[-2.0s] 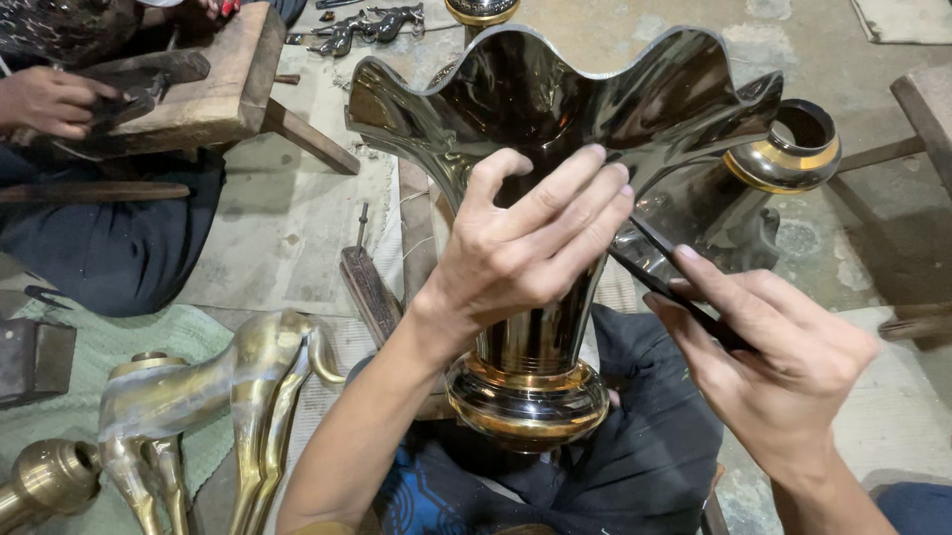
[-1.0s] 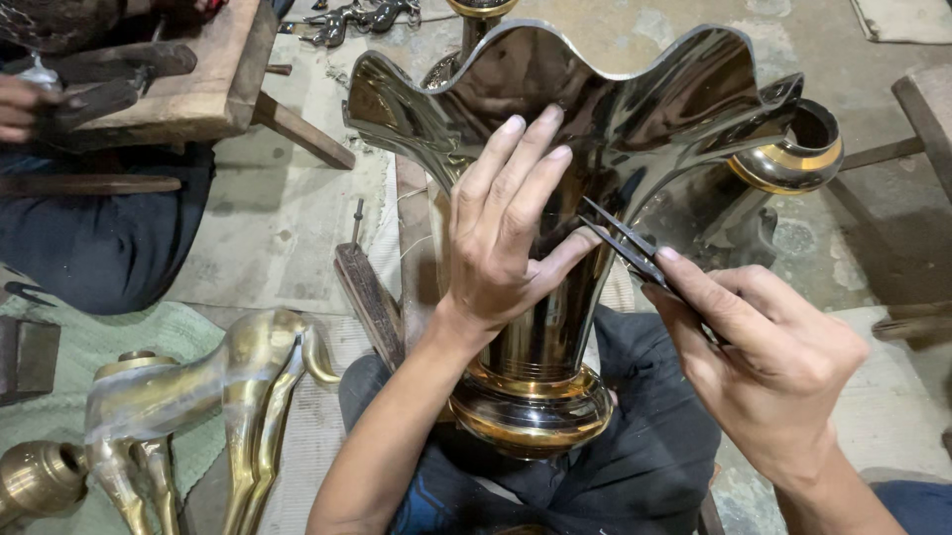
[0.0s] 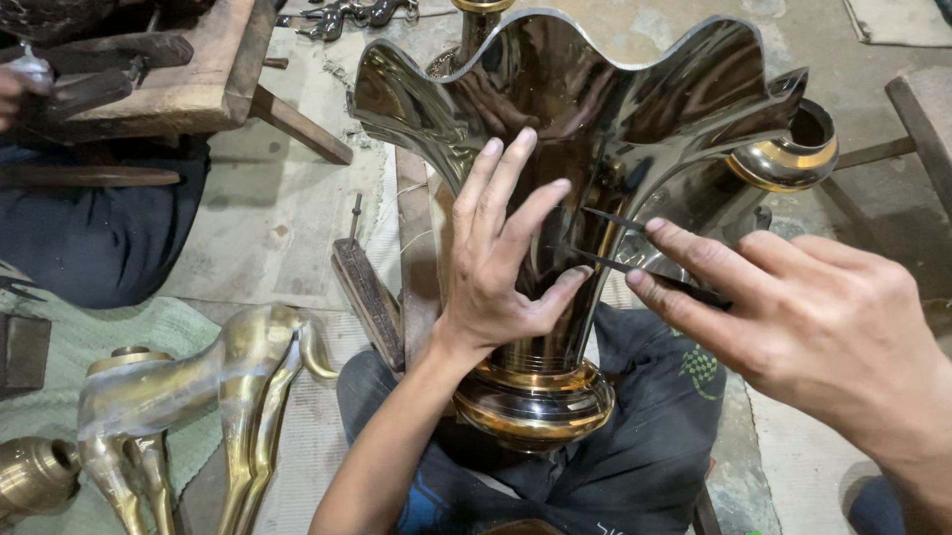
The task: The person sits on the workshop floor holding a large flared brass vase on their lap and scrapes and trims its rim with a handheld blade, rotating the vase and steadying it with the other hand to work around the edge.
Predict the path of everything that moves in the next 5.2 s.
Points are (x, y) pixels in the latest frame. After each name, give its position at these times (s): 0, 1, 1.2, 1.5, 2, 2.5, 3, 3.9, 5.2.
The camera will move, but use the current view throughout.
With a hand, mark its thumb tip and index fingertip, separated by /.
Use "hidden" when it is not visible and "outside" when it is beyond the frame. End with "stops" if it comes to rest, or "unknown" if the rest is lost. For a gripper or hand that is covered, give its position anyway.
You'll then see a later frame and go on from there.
two-pronged dark metal divider tool: (662, 267) (658, 265) (658, 265) (658, 266) (697, 282) (687, 264) (676, 260) (665, 251) (667, 258)
left hand: (579, 269)/(557, 182) (580, 251)/(563, 177) (580, 251)/(563, 177) (580, 252)/(562, 177) (601, 260)/(547, 178) (595, 252)/(567, 226) (602, 262)/(610, 222) (600, 257)/(614, 220) (551, 265)/(548, 201)
right hand: (707, 306)/(649, 280) (711, 315)/(645, 289) (709, 313)/(648, 290) (709, 314)/(652, 290) (704, 295)/(712, 256) (709, 277)/(719, 241) (683, 276)/(690, 234) (668, 275)/(679, 229) (720, 300)/(649, 259)

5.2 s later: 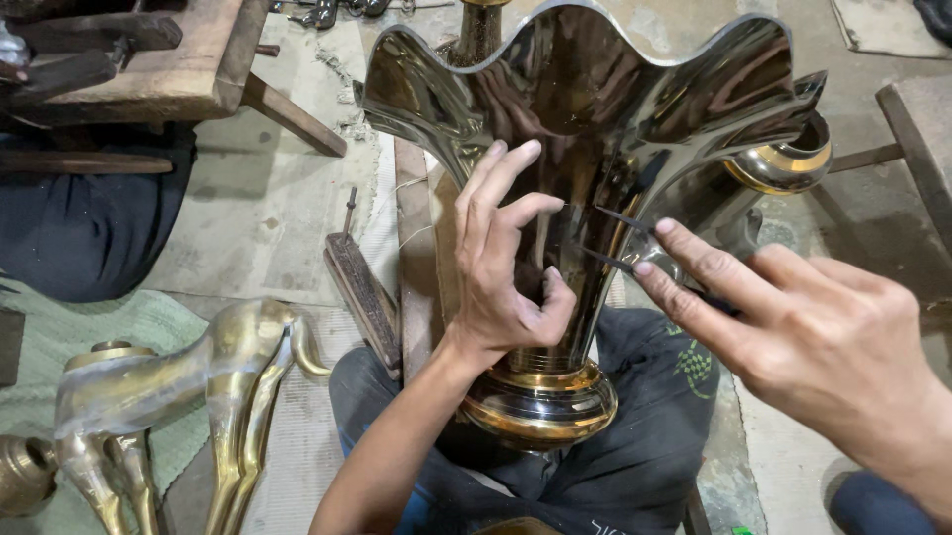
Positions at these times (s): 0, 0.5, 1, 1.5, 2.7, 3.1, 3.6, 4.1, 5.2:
large flared dark brass vase with wavy rim: (559, 211) (557, 211) (556, 214) (549, 214) (553, 214) (552, 218) (552, 216) (552, 209) (587, 224)
two-pronged dark metal divider tool: (666, 262) (669, 262) (668, 247) (669, 238) (658, 245) (656, 250) (655, 245) (651, 248) (667, 236)
left hand: (549, 265)/(549, 200) (553, 265)/(555, 195) (556, 271)/(587, 211) (552, 273)/(584, 218) (545, 272)/(552, 186) (544, 274)/(542, 186) (542, 274)/(543, 187) (546, 303)/(476, 202) (620, 354)/(487, 202)
right hand: (718, 305)/(648, 262) (721, 311)/(657, 270) (708, 299)/(670, 269) (711, 300)/(674, 246) (708, 297)/(653, 261) (705, 304)/(659, 268) (715, 295)/(658, 262) (668, 297)/(651, 250) (684, 301)/(671, 221)

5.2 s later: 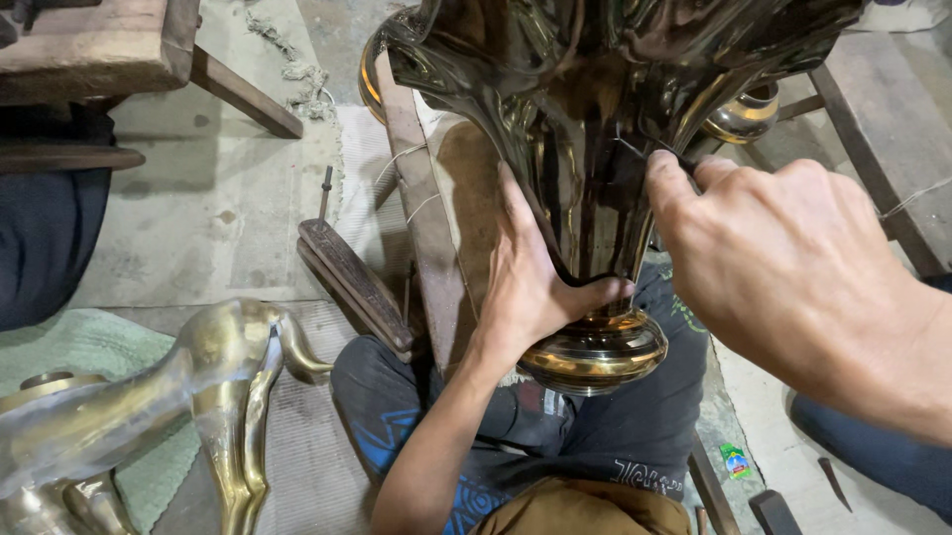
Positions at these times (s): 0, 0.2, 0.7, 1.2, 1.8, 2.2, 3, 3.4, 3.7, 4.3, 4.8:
large flared dark brass vase with wavy rim: (592, 171) (591, 171) (589, 170) (568, 174) (551, 187) (549, 189) (541, 186) (544, 173) (549, 167) (527, 177) (537, 172)
two-pronged dark metal divider tool: (684, 168) (683, 168) (699, 178) (692, 186) (655, 186) (656, 183) (646, 190) (788, 73) (757, 31) (504, 83) (641, 163)
left hand: (633, 291)/(487, 159) (631, 291)/(487, 159) (618, 287)/(482, 161) (588, 301)/(460, 186) (572, 317)/(447, 199) (573, 318)/(447, 194) (565, 318)/(439, 199) (570, 305)/(458, 200) (536, 304)/(451, 192) (498, 301)/(432, 208) (560, 283)/(454, 167)
right hand: (708, 224)/(682, 155) (705, 233)/(674, 153) (693, 210)/(698, 182) (720, 199)/(681, 175) (723, 209)/(665, 162) (709, 210)/(646, 166) (706, 223)/(656, 168) (735, 96)/(777, 85) (684, 38)/(728, 20) (547, 68)/(524, 13) (658, 172)/(651, 107)

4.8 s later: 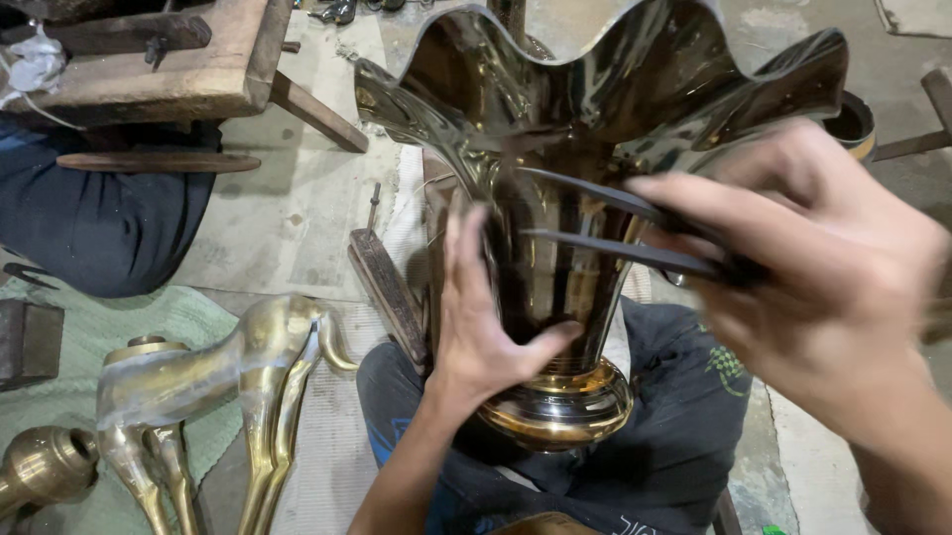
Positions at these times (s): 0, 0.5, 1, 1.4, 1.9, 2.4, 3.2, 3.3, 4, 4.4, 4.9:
large flared dark brass vase with wavy rim: (562, 215) (573, 212) (579, 212) (584, 214) (586, 216) (586, 216) (597, 210) (597, 210) (591, 215) stops
two-pronged dark metal divider tool: (647, 230) (734, 278) (720, 267) (706, 265) (707, 268) (698, 264) (676, 265) (677, 265) (703, 259) (696, 267) (696, 268)
left hand: (578, 329)/(477, 205) (605, 316)/(630, 229) (619, 320)/(645, 225) (620, 324)/(651, 226) (621, 324)/(653, 229) (622, 322)/(657, 223) (630, 331)/(668, 209) (631, 332)/(669, 210) (625, 328)/(663, 234) (618, 330)/(657, 230) (617, 328)/(660, 231)
right hand: (670, 240)/(658, 176) (715, 305)/(752, 242) (717, 286)/(732, 250) (722, 282)/(729, 251) (730, 298)/(725, 259) (741, 303)/(715, 254) (715, 332)/(661, 263) (712, 328)/(662, 263) (732, 300)/(719, 248) (729, 308)/(717, 256) (729, 311)/(721, 257)

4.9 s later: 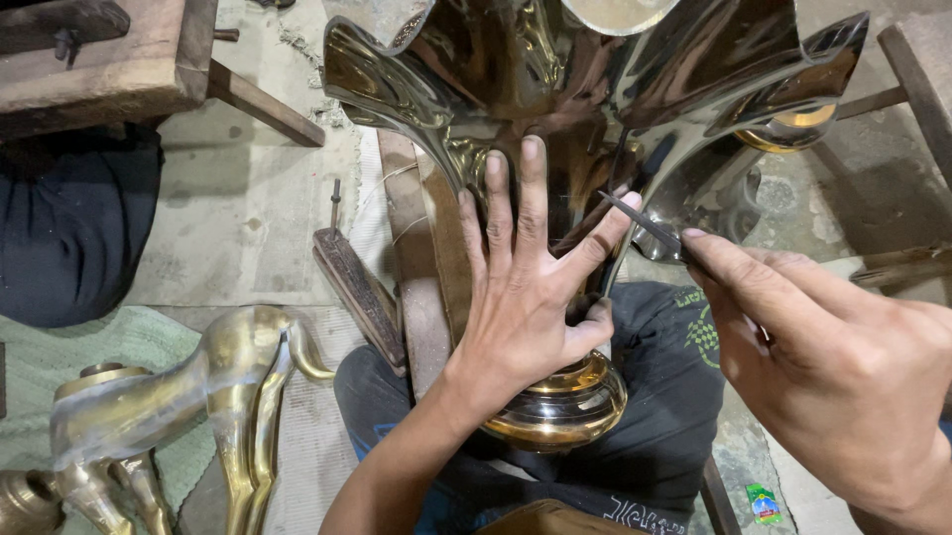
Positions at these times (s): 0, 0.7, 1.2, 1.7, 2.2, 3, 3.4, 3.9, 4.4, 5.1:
large flared dark brass vase with wavy rim: (559, 202) (558, 201) (559, 202) (567, 197) (576, 193) (576, 194) (572, 196) (563, 196) (557, 200) (551, 210)
two-pronged dark metal divider tool: (675, 245) (678, 245) (675, 246) (665, 253) (668, 244) (659, 247) (654, 246) (692, 246) (692, 234) (671, 240)
left hand: (598, 310)/(635, 208) (595, 311)/(635, 211) (596, 311)/(637, 205) (606, 314)/(640, 194) (617, 317)/(650, 191) (619, 313)/(648, 193) (616, 311)/(631, 204) (619, 303)/(538, 188) (597, 319)/(485, 160) (577, 323)/(474, 169)
right hand: (711, 287)/(701, 233) (708, 283)/(700, 234) (720, 298)/(697, 238) (705, 312)/(646, 243) (701, 295)/(652, 232) (692, 311)/(648, 235) (679, 311)/(646, 239) (678, 304)/(680, 246) (710, 275)/(666, 215) (732, 280)/(649, 222)

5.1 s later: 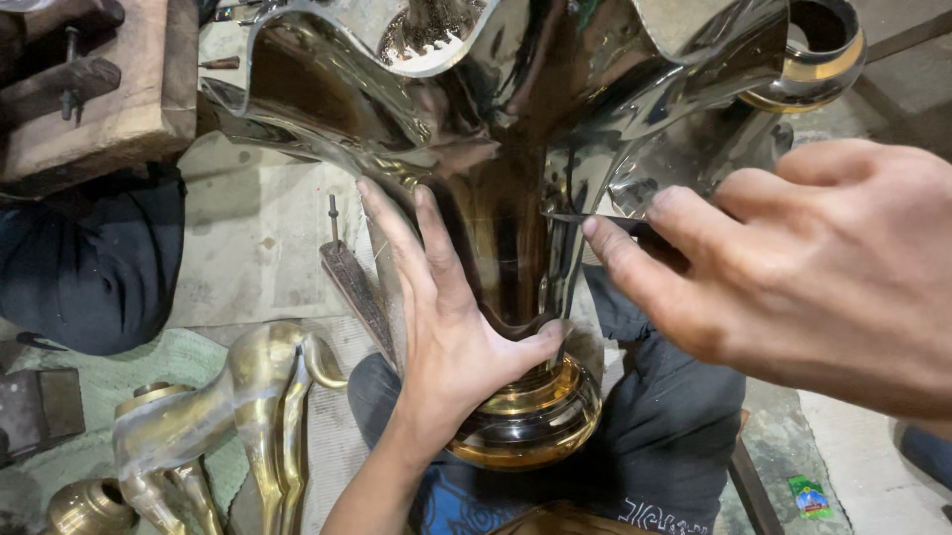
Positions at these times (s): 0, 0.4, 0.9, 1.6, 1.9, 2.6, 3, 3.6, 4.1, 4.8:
large flared dark brass vase with wavy rim: (509, 215) (509, 216) (512, 214) (494, 204) (478, 202) (459, 209) (472, 198) (478, 200) stops
two-pronged dark metal divider tool: (643, 235) (639, 236) (637, 232) outside (432, 23) (346, 202) (614, 224) (598, 226) (587, 229) (575, 232)
left hand: (561, 326)/(405, 188) (557, 330)/(403, 190) (561, 329)/(393, 190) (524, 314)/(374, 200) (483, 309)/(424, 191) (507, 288)/(336, 197) (528, 273)/(490, 217) (536, 270)/(525, 197) stops
right hand: (714, 273)/(616, 217) (700, 278)/(606, 218) (683, 261)/(645, 169) outside outside (407, 149)/(352, 127) (597, 281)/(605, 166) (610, 253)/(591, 194) (612, 259)/(578, 207) (610, 263)/(564, 213)

